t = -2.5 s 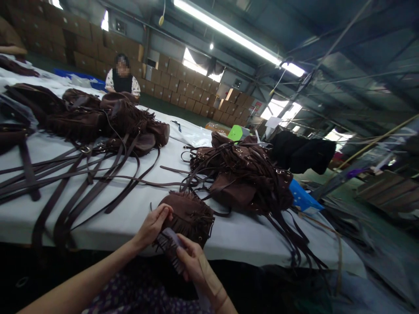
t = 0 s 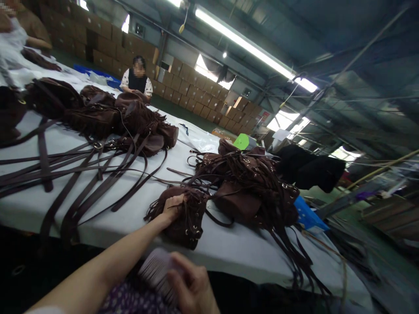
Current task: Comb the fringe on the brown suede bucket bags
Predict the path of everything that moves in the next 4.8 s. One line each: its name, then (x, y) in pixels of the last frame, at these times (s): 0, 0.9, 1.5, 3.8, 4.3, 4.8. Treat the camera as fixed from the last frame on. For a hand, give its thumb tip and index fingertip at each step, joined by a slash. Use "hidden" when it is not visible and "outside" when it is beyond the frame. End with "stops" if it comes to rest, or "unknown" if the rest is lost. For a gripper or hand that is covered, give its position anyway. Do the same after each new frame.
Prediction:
brown suede fringed bucket bag: (181, 216) (180, 227) (178, 230) (182, 230) (184, 235) (173, 233)
pale lilac plastic comb: (160, 275) (183, 248) (188, 245) (230, 251) (213, 225) (228, 283)
left hand: (190, 202)/(188, 207) (182, 213)/(185, 216) (201, 241)/(196, 243) (208, 202)/(206, 211) (220, 197)/(217, 197) (208, 213)/(209, 216)
right hand: (174, 280)/(170, 272) (186, 243)/(180, 240) (192, 243)/(187, 247) (234, 252)/(229, 251) (215, 210)/(207, 213) (234, 257)/(222, 257)

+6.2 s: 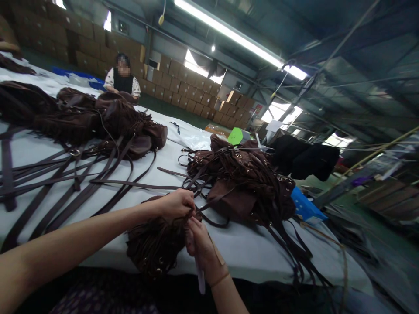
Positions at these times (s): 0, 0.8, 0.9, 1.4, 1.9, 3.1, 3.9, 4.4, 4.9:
brown suede fringed bucket bag: (157, 237) (162, 213) (162, 223) (163, 223) (164, 224) (128, 218) (133, 208) (189, 221) (202, 203)
pale lilac plastic comb: (193, 242) (270, 274) (241, 259) (175, 232) (209, 274) (195, 254) (176, 283) (194, 220) outside
left hand: (189, 211)/(193, 213) (190, 207)/(189, 210) (193, 199)/(194, 206) (189, 213)/(194, 219) (182, 237)/(188, 224) (100, 234)/(102, 227) (160, 206)/(157, 205) (200, 205)/(198, 197) (217, 186)/(210, 180)
right hand: (186, 215)/(182, 217) (249, 263)/(240, 246) (246, 260)/(242, 247) (182, 235)/(176, 227) (212, 264)/(207, 263) (195, 262)/(189, 265) (187, 294)/(178, 290) (214, 235)/(206, 229) outside

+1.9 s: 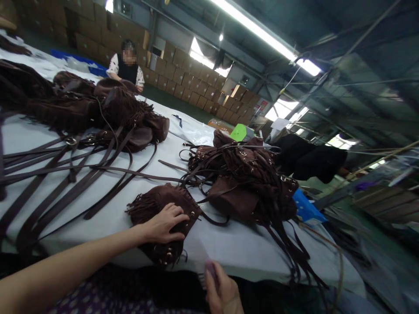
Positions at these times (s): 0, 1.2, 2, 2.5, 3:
brown suede fringed bucket bag: (164, 222) (125, 214) (131, 205) (191, 226) (207, 207)
pale lilac plastic comb: (208, 277) (194, 254) (174, 285) (198, 226) outside
left hand: (182, 237)/(189, 223) (95, 231)/(98, 223) (160, 204)/(157, 202) (205, 210)/(203, 199) (225, 189)/(216, 181)
right hand: (212, 268)/(207, 264) (194, 263)/(188, 264) (185, 298)/(176, 292) (220, 246)/(210, 236) outside

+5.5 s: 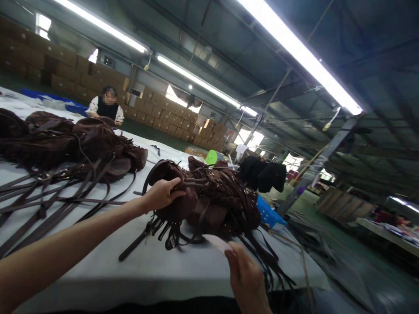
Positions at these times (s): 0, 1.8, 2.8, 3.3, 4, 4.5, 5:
brown suede fringed bucket bag: (172, 195) (130, 259) hidden hidden (131, 232) (102, 235) (124, 248)
pale lilac plastic comb: (217, 243) (179, 253) (160, 235) (197, 203) (173, 199) (242, 231) hidden
left hand: (184, 193)/(179, 192) (136, 251)/(136, 239) unknown
right hand: (229, 253)/(223, 251) (187, 276)/(182, 253) (161, 246)/(166, 228) (196, 217)/(199, 204) (185, 213)/(180, 197) (239, 235)/(233, 228) (170, 235)/(168, 219)

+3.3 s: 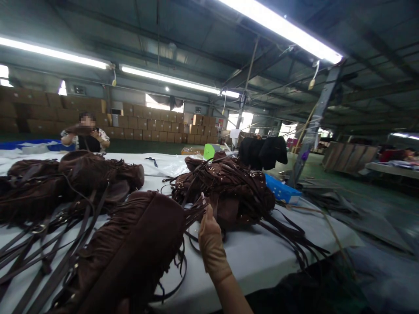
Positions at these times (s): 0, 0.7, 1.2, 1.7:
brown suede fringed bucket bag: hidden (140, 263) (106, 278) (137, 283)
pale lilac plastic comb: (204, 206) (177, 210) (259, 220) hidden
right hand: (208, 220)/(206, 205) (193, 221)/(183, 206) (258, 226)/(250, 219) (186, 247)/(180, 231)

